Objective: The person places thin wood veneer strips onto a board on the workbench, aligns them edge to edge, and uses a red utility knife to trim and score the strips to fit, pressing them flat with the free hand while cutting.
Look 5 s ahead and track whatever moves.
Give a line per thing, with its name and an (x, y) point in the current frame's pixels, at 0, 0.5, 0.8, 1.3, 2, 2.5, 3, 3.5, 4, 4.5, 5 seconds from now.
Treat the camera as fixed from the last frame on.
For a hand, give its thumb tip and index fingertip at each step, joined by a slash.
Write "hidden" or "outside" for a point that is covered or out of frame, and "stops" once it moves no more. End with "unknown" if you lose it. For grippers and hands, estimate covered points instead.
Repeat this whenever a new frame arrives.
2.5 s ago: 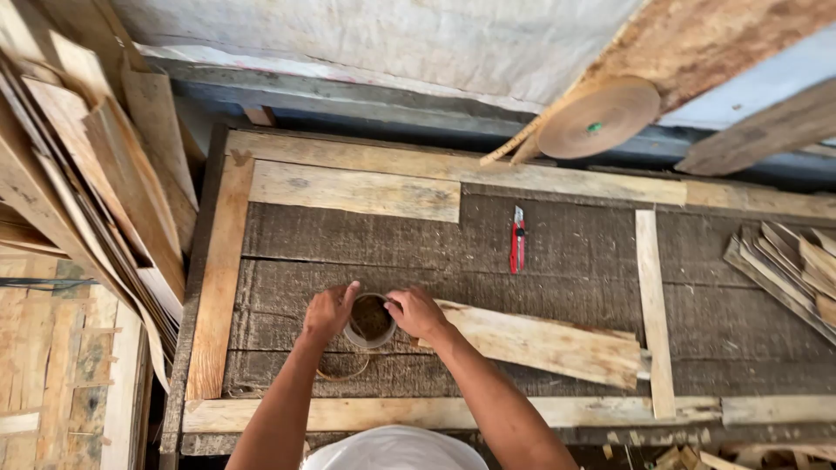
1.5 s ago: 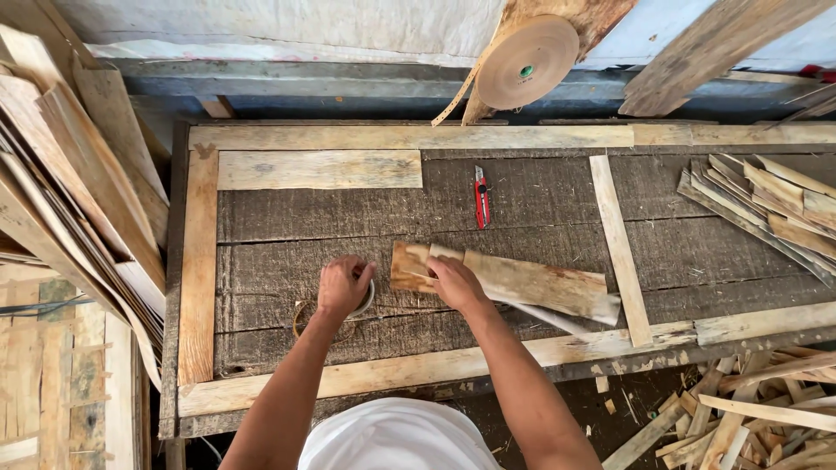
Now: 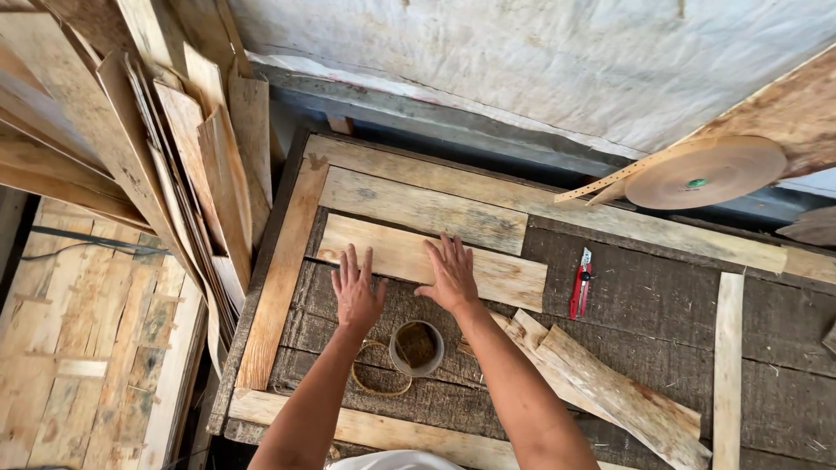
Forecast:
red utility knife: (580, 283) (580, 283) (580, 283) (580, 283) (580, 283) (580, 283) (580, 283) (577, 276) (572, 277) (486, 266) (417, 258)
left hand: (384, 279)/(367, 246) (385, 280)/(370, 248) (387, 277)/(375, 245) (387, 276)/(380, 243) (392, 278)/(381, 245) (393, 275)/(381, 245) (400, 273)/(382, 244) (412, 275)/(397, 244) (404, 268)/(394, 239) (409, 271)/(397, 241) (405, 268)/(390, 238)
right hand: (415, 296)/(427, 241) (425, 288)/(436, 242) (418, 285)/(428, 239) (418, 284)/(428, 237) (430, 285)/(436, 257) (431, 285)/(436, 257) (478, 277)/(486, 263) (571, 289)/(589, 279) (567, 290)/(586, 275) (485, 273)/(492, 257) (425, 274)/(424, 243)

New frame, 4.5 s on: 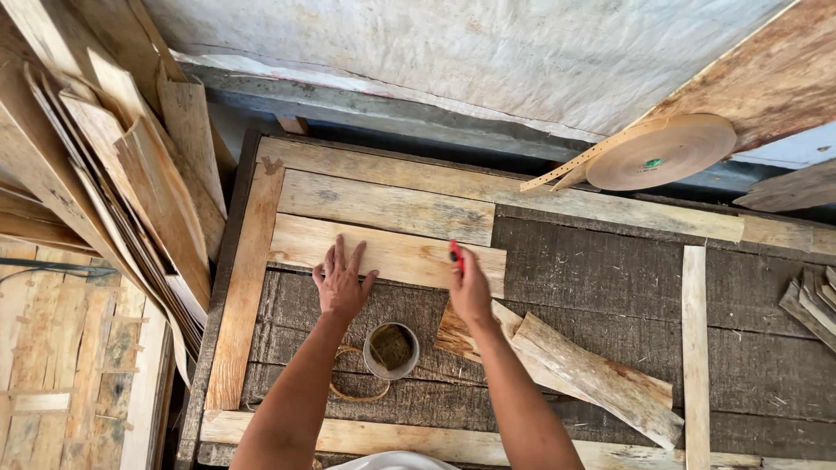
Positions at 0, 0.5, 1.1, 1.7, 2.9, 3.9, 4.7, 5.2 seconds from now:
red utility knife: (457, 257) (384, 256) (374, 250) (370, 247) (370, 249) (369, 250) hidden hidden
left hand: (376, 271)/(362, 241) (373, 269)/(354, 239) (373, 268)/(347, 238) (373, 269)/(348, 237) (367, 268)/(343, 235) stops
right hand: (454, 266)/(460, 249) (394, 273)/(389, 242) (385, 271)/(376, 236) (379, 267)/(373, 231) (391, 270)/(366, 239) (389, 266)/(365, 235) (391, 268)/(367, 238) (393, 277)/(375, 248)

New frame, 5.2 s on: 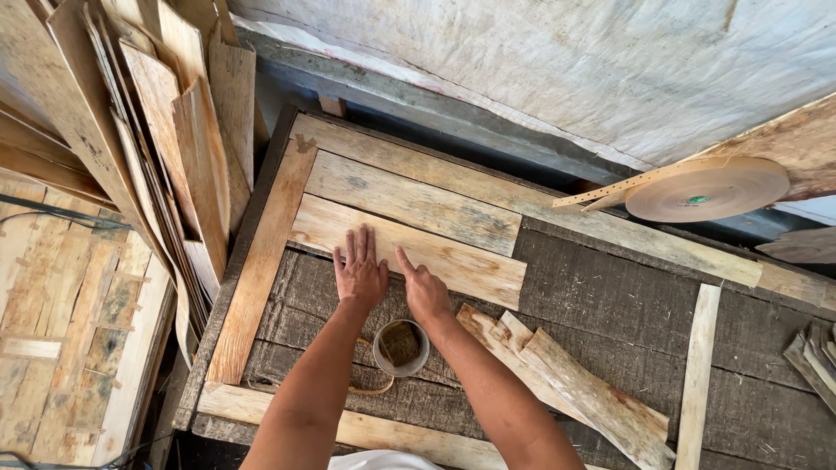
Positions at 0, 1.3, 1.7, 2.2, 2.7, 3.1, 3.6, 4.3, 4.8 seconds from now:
red utility knife: hidden hidden (435, 268) (435, 264) (423, 257) (410, 248) (398, 246) (400, 252) (419, 277)
right hand: (412, 277)/(400, 245) (434, 308)/(420, 275) (440, 289)/(441, 255) (440, 280)/(445, 249) (429, 276)/(431, 244) (415, 265)/(418, 232) (409, 265)/(400, 235) (420, 275)/(400, 239) (440, 305)/(422, 269)

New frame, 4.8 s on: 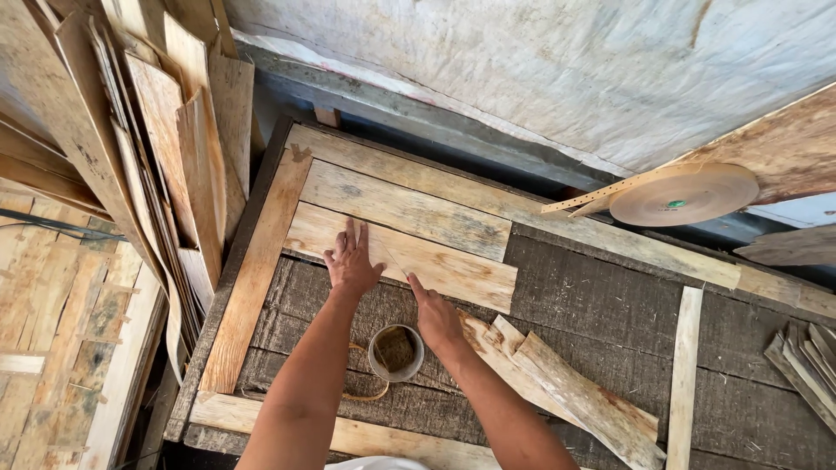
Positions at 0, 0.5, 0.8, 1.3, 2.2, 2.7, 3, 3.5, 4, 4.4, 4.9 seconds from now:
red utility knife: (411, 281) (417, 287) (438, 287) (433, 281) (430, 254) (426, 262) (424, 260) (421, 260) (434, 275) (446, 292) (454, 291)
left hand: (384, 268)/(361, 222) (383, 269)/(362, 223) (385, 267)/(363, 224) (389, 272)/(371, 232) (391, 271)/(371, 229) (394, 271)/(388, 235) (393, 273)/(396, 236) (404, 269)/(396, 236) stops
right hand: (432, 307)/(414, 272) (435, 309)/(420, 278) (445, 306)/(447, 275) (436, 294)/(438, 272) (436, 262)/(434, 253) (434, 277)/(425, 251) (445, 281)/(420, 249) (437, 279)/(419, 248) (448, 296)/(432, 263) (463, 317)/(444, 283) (467, 317)/(450, 282)

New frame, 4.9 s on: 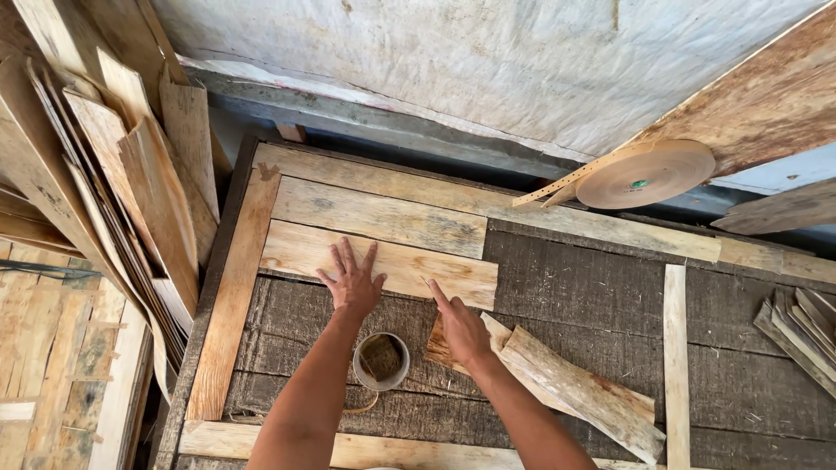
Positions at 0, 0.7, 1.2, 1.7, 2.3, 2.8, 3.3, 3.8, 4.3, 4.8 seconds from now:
red utility knife: (435, 291) (403, 262) (404, 263) (425, 291) (439, 295) (437, 290) (349, 273) (326, 252) (314, 247) (307, 246)
left hand: (384, 274)/(374, 241) (385, 274)/(374, 241) (385, 274)/(374, 242) (384, 273)/(373, 241) (382, 281)/(366, 241) (325, 273)/(302, 248) (316, 270)/(303, 234) (318, 269)/(294, 229) (316, 270)/(290, 227) (312, 270)/(287, 228)
right hand: (451, 315)/(430, 283) (422, 280)/(400, 252) (423, 280)/(397, 250) (450, 318)/(426, 284) (457, 317)/(444, 289) (444, 309)/(444, 280) (360, 289)/(355, 262) (339, 268)/(328, 243) (340, 268)/(314, 237) (332, 268)/(307, 237)

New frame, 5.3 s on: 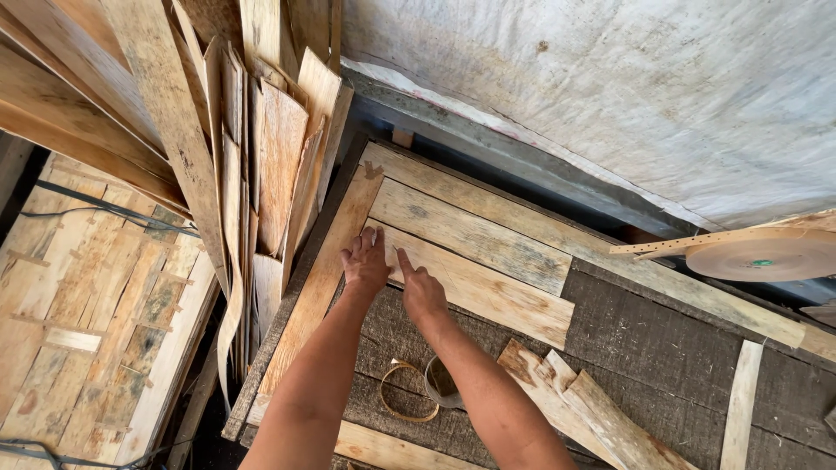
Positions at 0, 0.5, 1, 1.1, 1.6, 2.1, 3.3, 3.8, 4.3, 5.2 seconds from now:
red utility knife: (400, 256) (414, 279) (424, 284) (423, 281) (399, 250) (397, 247) (417, 282) (503, 304) stops
left hand: (391, 271)/(377, 226) (391, 270)/(377, 225) (392, 270)/(378, 225) (392, 271)/(378, 225) (390, 271)/(377, 226) (390, 270)/(376, 226) (390, 269)/(376, 226) (405, 274)/(398, 241) (442, 305)/(446, 270) (448, 303)/(448, 266)
right hand: (418, 285)/(402, 248) (429, 307)/(419, 271) (443, 313)/(426, 277) (443, 306)/(426, 272) (421, 272)/(401, 239) (416, 268)/(397, 235) (434, 311)/(421, 278) (501, 318)/(506, 307) stops

